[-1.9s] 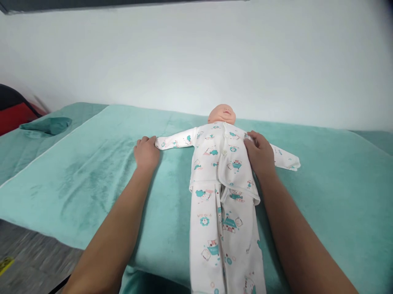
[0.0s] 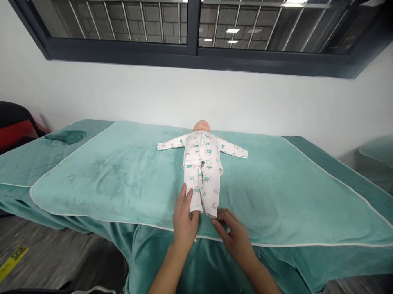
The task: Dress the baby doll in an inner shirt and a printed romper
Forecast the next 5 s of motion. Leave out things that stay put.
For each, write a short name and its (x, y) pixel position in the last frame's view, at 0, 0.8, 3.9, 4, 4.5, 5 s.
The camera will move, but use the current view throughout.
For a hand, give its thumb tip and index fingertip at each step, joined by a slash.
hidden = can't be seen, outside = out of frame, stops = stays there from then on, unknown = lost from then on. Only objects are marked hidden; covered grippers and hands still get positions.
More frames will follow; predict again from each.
left hand: (193, 208)/(193, 189) (190, 156)/(189, 152) (87, 174)/(79, 169) unknown
right hand: (215, 220)/(216, 225) (219, 149)/(218, 153) unknown

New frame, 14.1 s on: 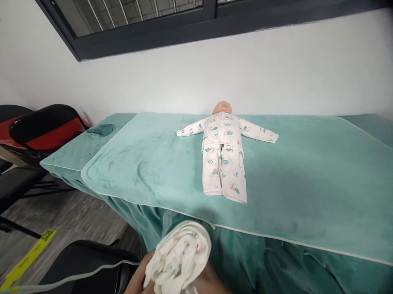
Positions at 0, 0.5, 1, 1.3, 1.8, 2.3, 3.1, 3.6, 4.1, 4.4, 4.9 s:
cream romper with pale green prints: (179, 257) (205, 181) (281, 159) (281, 154) stops
right hand: (180, 273)/(179, 244) (208, 184)/(209, 167) (286, 157)/(293, 148) (290, 153)/(299, 141) (220, 112)/(223, 114) (225, 113)/(222, 112) (225, 113)/(223, 113) (226, 112)/(224, 113) (226, 112)/(222, 112) stops

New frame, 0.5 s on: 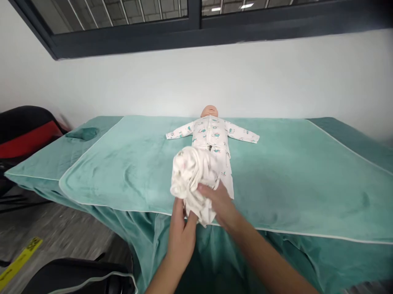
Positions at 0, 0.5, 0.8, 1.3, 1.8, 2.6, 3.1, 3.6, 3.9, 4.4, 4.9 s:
cream romper with pale green prints: (195, 182) (262, 158) (262, 154) stops
left hand: (192, 207)/(190, 191) (184, 206)/(185, 200) (186, 160)/(188, 158) (203, 119)/(207, 115) (202, 119)/(208, 115) (202, 118)/(209, 115) (202, 118)/(208, 115) (203, 118)/(209, 115) (203, 118)/(209, 114) (204, 117)/(208, 113) (205, 117)/(209, 117)
right hand: (197, 185)/(198, 169) (266, 156)/(271, 148) (268, 152)/(275, 142) (207, 116)/(210, 117) (212, 117)/(209, 116) stops

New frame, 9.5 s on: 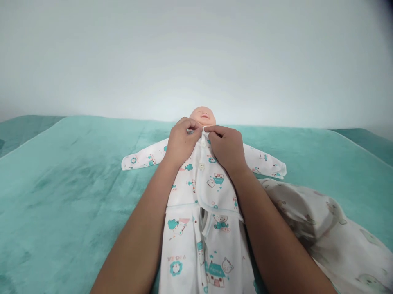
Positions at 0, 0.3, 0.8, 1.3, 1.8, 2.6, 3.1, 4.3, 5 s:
left hand: (199, 131)/(202, 132) (198, 130)/(206, 131) (200, 143)/(204, 146) (200, 147)/(203, 149) (200, 147)/(202, 150) (203, 148)/(205, 145) (203, 147)/(205, 148) (201, 147)/(202, 150) (198, 148)/(200, 151)
right hand: (213, 135)/(203, 132) (213, 135)/(205, 127) (216, 132)/(213, 130) (207, 146)/(203, 143) (205, 148)/(206, 143) (207, 139)/(208, 137) (208, 137)/(209, 136) (204, 143)/(206, 135) (203, 146)/(206, 148)

